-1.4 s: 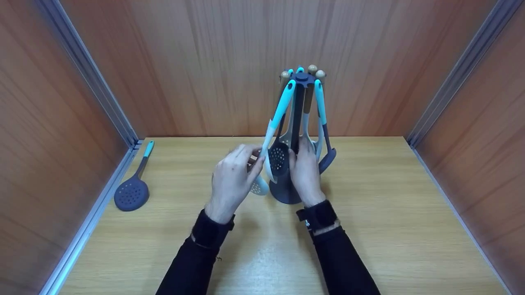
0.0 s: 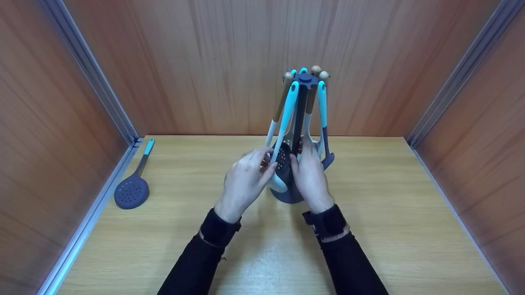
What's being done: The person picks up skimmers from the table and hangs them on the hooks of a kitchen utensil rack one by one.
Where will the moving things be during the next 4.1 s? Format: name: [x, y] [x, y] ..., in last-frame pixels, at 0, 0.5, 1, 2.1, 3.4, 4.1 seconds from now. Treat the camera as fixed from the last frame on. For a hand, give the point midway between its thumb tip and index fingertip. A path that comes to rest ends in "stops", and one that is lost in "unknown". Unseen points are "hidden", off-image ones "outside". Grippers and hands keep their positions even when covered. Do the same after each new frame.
left hand: [270, 157] [272, 159] [267, 157] [236, 148] [202, 148] [176, 152]
right hand: [293, 145] [293, 151] [286, 160] [270, 196] [248, 226] [249, 228]

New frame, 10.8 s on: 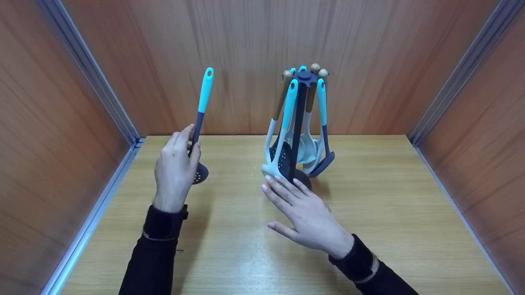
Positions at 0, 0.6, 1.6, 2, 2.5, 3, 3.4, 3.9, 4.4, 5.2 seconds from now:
dark gray skimmer with turquoise handle: [198, 128] [213, 129] [248, 143] [262, 151] [276, 163] [287, 174] [295, 178] [301, 178] [305, 173] [308, 157]
left hand: [192, 134] [207, 138] [239, 154] [250, 162] [264, 174] [275, 184] [283, 189] [287, 192] [274, 180] [243, 152]
right hand: [264, 207] [267, 201] [278, 187] [281, 184] [285, 181] [287, 181] [290, 182] [294, 180] [300, 174] [303, 156]

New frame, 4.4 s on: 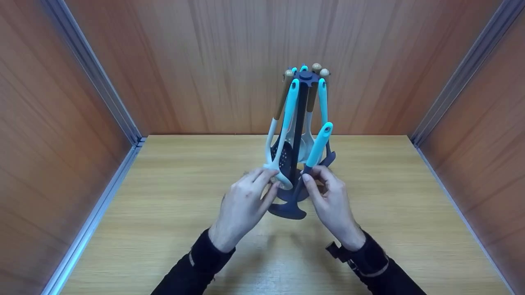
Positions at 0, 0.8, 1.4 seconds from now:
dark gray skimmer with turquoise handle: [306, 172] [309, 156] [311, 147]
left hand: [275, 179] [244, 151] [243, 152]
right hand: [301, 174] [304, 156] [305, 146]

